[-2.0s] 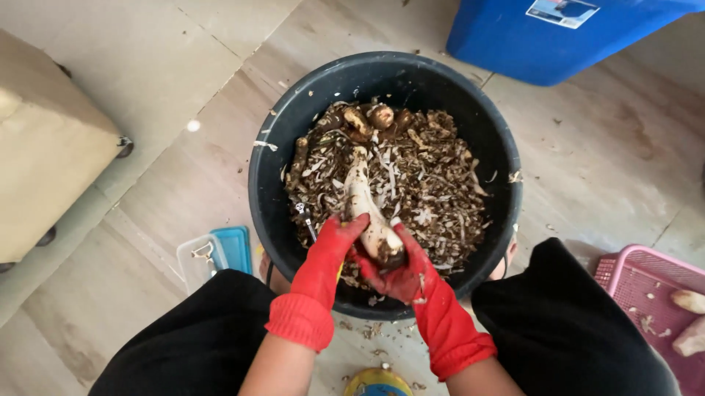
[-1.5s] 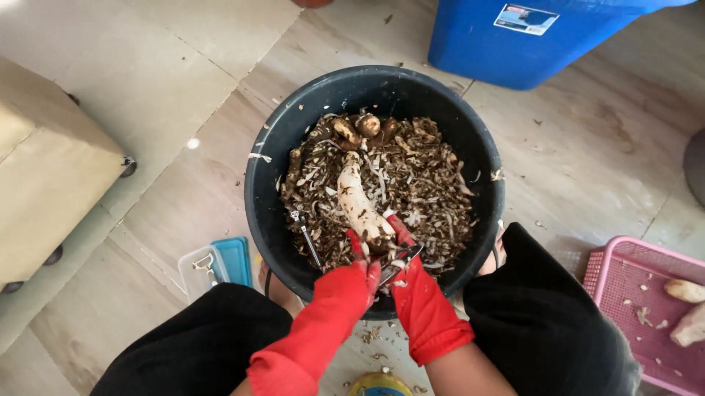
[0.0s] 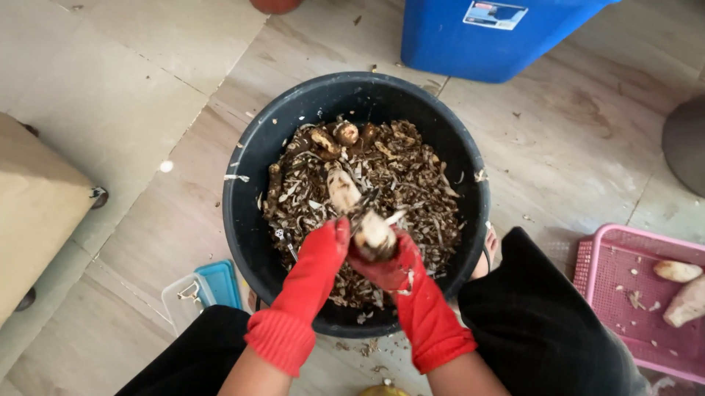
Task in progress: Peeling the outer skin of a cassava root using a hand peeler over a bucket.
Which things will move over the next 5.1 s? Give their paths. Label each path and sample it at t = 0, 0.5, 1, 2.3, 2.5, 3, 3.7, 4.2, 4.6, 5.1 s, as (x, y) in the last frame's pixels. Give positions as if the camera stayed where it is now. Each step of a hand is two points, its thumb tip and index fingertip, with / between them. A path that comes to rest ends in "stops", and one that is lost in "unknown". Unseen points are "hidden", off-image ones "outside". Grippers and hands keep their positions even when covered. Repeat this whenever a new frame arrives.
long peeled cassava root: (357, 211) (365, 204) (365, 207) (377, 228) (374, 232) (381, 229) (377, 226) stops
yellow-handled metal peeler: (360, 209) (369, 214) (374, 221) (360, 213) (364, 204) (367, 214) (360, 203) (370, 200) (363, 209) (369, 202)
left hand: (347, 219)/(341, 231) (354, 223)/(341, 236) (370, 236)/(356, 246) (349, 219)/(340, 225) (348, 207)/(339, 214) (361, 228)/(349, 234) (349, 212)/(346, 212) (354, 212)/(351, 211) (351, 223)/(347, 224) (356, 211)/(346, 216)
right hand: (375, 232)/(364, 228) (389, 215)/(373, 225) (376, 212)/(357, 217) (393, 236)/(379, 251) (394, 237)/(379, 250) (394, 234)/(384, 244) (394, 229)/(379, 249) (392, 229)/(378, 250) (392, 232)/(378, 250) (391, 233)/(381, 243)

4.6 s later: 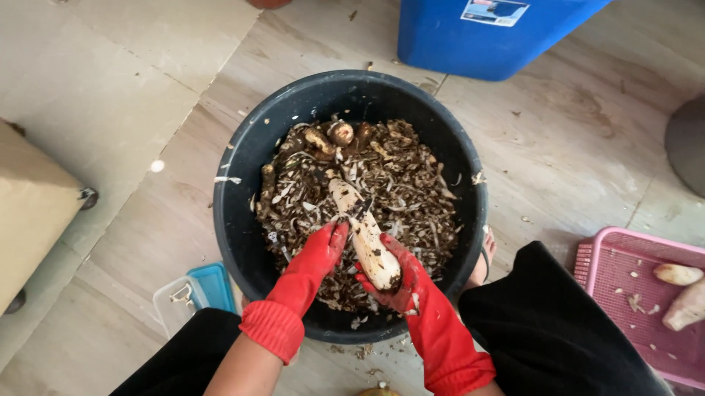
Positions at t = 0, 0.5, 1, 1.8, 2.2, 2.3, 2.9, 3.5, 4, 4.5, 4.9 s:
long peeled cassava root: (367, 231) (366, 231) (364, 235) (363, 220) (370, 258) (374, 256) (369, 257) (363, 261) (360, 264) (361, 256) (359, 246)
yellow-handled metal peeler: (355, 212) (360, 207) (346, 229) (367, 241) (349, 246) (353, 243) (361, 244) (359, 250) (359, 239) (364, 244) (360, 233)
left hand: (341, 228)/(338, 228) (346, 217)/(336, 220) (333, 219)/(328, 224) (354, 262)/(350, 262) (322, 279)/(320, 253) (324, 271)/(325, 235) (392, 304)/(358, 199) (383, 301)/(352, 207) (368, 284)/(352, 208) (372, 298)/(355, 214) (362, 278)/(349, 208)
right hand: (384, 237)/(369, 256) (383, 239)/(372, 249) (388, 237)/(368, 253) (378, 224)/(363, 237) (392, 233)/(363, 246) (395, 231)/(367, 243) (386, 235)/(346, 241) (378, 238)/(334, 242) (375, 250)/(364, 249) (342, 279)/(341, 222) (335, 275)/(339, 216)

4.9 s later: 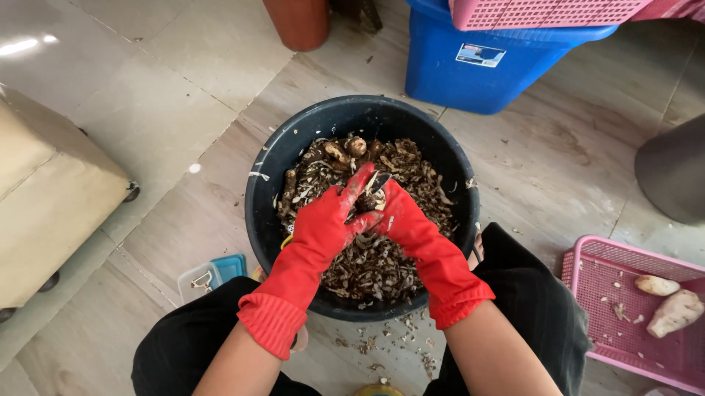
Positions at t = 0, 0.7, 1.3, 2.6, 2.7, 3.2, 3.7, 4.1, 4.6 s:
long peeled cassava root: (373, 199) (378, 197) (354, 203) (352, 189) (352, 192) (380, 197) (414, 188) (426, 190) (427, 185)
yellow-handled metal peeler: (376, 184) (379, 189) (353, 190) (365, 213) (368, 215) (358, 188) (395, 173) (409, 172) (412, 170)
left hand: (376, 218)/(369, 166) (377, 210)/(376, 171) (371, 217)/(357, 162) (364, 229)/(368, 190) (364, 228)/(365, 194) (376, 211)/(353, 158) (406, 206)/(393, 145) (419, 206)/(413, 148) (416, 188)/(412, 148)
right hand: (353, 224)/(359, 182) (346, 222)/(350, 181) (336, 227)/(347, 196) (340, 238)/(339, 201) (342, 240)/(339, 199) (366, 225)/(367, 179) (398, 207)/(401, 175) (413, 206)/(416, 180) (418, 200)/(419, 183)

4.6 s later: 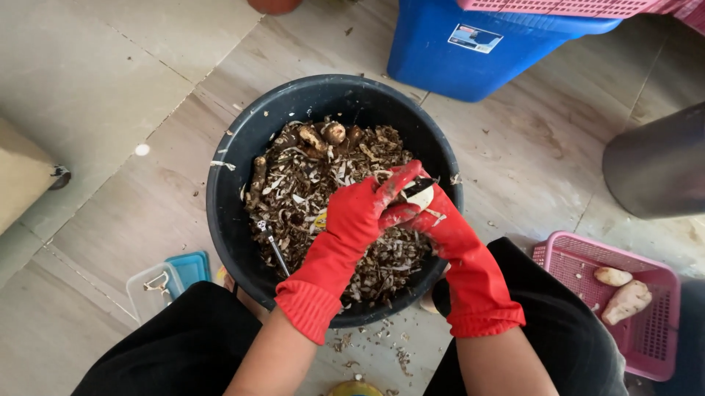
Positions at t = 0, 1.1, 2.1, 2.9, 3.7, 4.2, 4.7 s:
long peeled cassava root: (419, 197) (425, 195) (554, 150) (554, 139) (544, 149) (546, 156) (524, 148)
yellow-handled metal peeler: (410, 190) (288, 272) (357, 171) (356, 182) (381, 136) (387, 157) (392, 144)
left hand: (413, 210)/(412, 165) (313, 237)/(313, 236) (368, 186)/(371, 195) (380, 196)/(377, 186) (391, 175)/(374, 150) (401, 212)/(379, 176) (388, 198)/(370, 160)
right hand: (409, 213)/(410, 193) (469, 162)/(473, 141) (493, 160)/(528, 96) (491, 149)/(526, 89) (468, 148)/(524, 104) (470, 150)/(526, 104) (453, 150)/(510, 109)

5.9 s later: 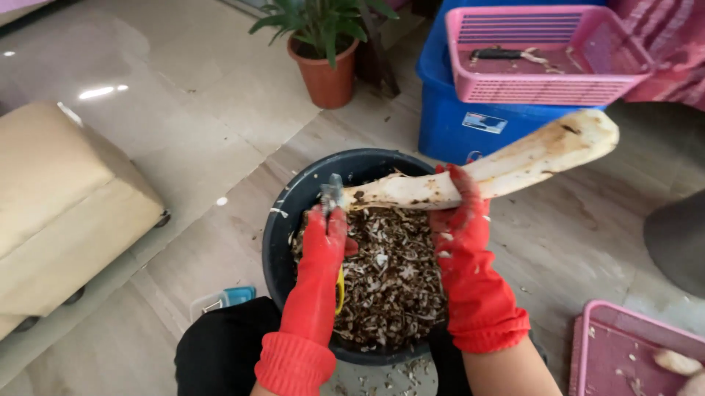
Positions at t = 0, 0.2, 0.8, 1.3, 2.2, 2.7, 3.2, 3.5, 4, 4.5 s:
long peeled cassava root: (476, 181) (474, 183) (481, 187) (455, 200) (443, 205) (437, 202) (438, 205) (433, 203) (431, 203) (419, 209)
yellow-handled metal peeler: (333, 200) (332, 206) (378, 226) (333, 190) (365, 197) (404, 208) (405, 206) (389, 221) (384, 213) (354, 208)
left hand: (339, 212)/(329, 211) (332, 209)/(325, 209) (362, 217)/(375, 235) (335, 196)/(340, 201) (371, 208)/(368, 214) (410, 214)/(403, 225) (418, 221)/(408, 230) (386, 216)/(388, 233) (382, 216)/(385, 230) (372, 216)/(369, 216)
right hand: (452, 172)/(471, 166) (453, 174)/(468, 163) (463, 178)/(474, 169) (460, 184)/(453, 185) (452, 182)/(437, 195) (441, 187)/(433, 194) (446, 186)/(435, 194) (438, 181)/(437, 196) (448, 194)/(430, 206) (438, 191)/(425, 198)

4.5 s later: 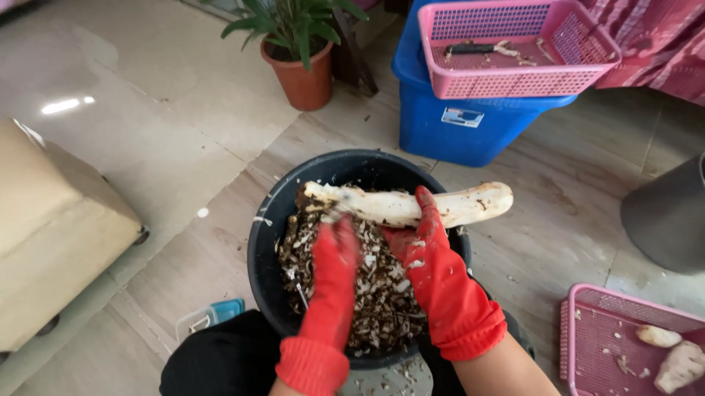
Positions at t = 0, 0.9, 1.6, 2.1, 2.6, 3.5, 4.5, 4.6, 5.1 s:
long peeled cassava root: (405, 209) (397, 209) (392, 219) (366, 230) (360, 242) (351, 240) (357, 234) stops
yellow-handled metal peeler: (338, 212) (352, 212) (343, 191) (334, 173) (334, 213) (328, 194) (352, 240) (344, 217) (350, 241)
left hand: (357, 220)/(355, 219) (368, 231)/(361, 224) (346, 248)/(337, 241) (328, 186)/(319, 180) (331, 224)/(325, 219) (319, 207)/(316, 205) (335, 217)/(329, 213) (332, 213)/(327, 211) (340, 249)/(333, 249)
right hand: (423, 190)/(410, 197) (418, 189)/(410, 200) (388, 196)/(398, 198) (337, 265)/(365, 208) (336, 268)/(360, 218) (328, 272)/(349, 208) (325, 265)/(353, 205) (326, 268)/(350, 203) (328, 264)/(349, 218)

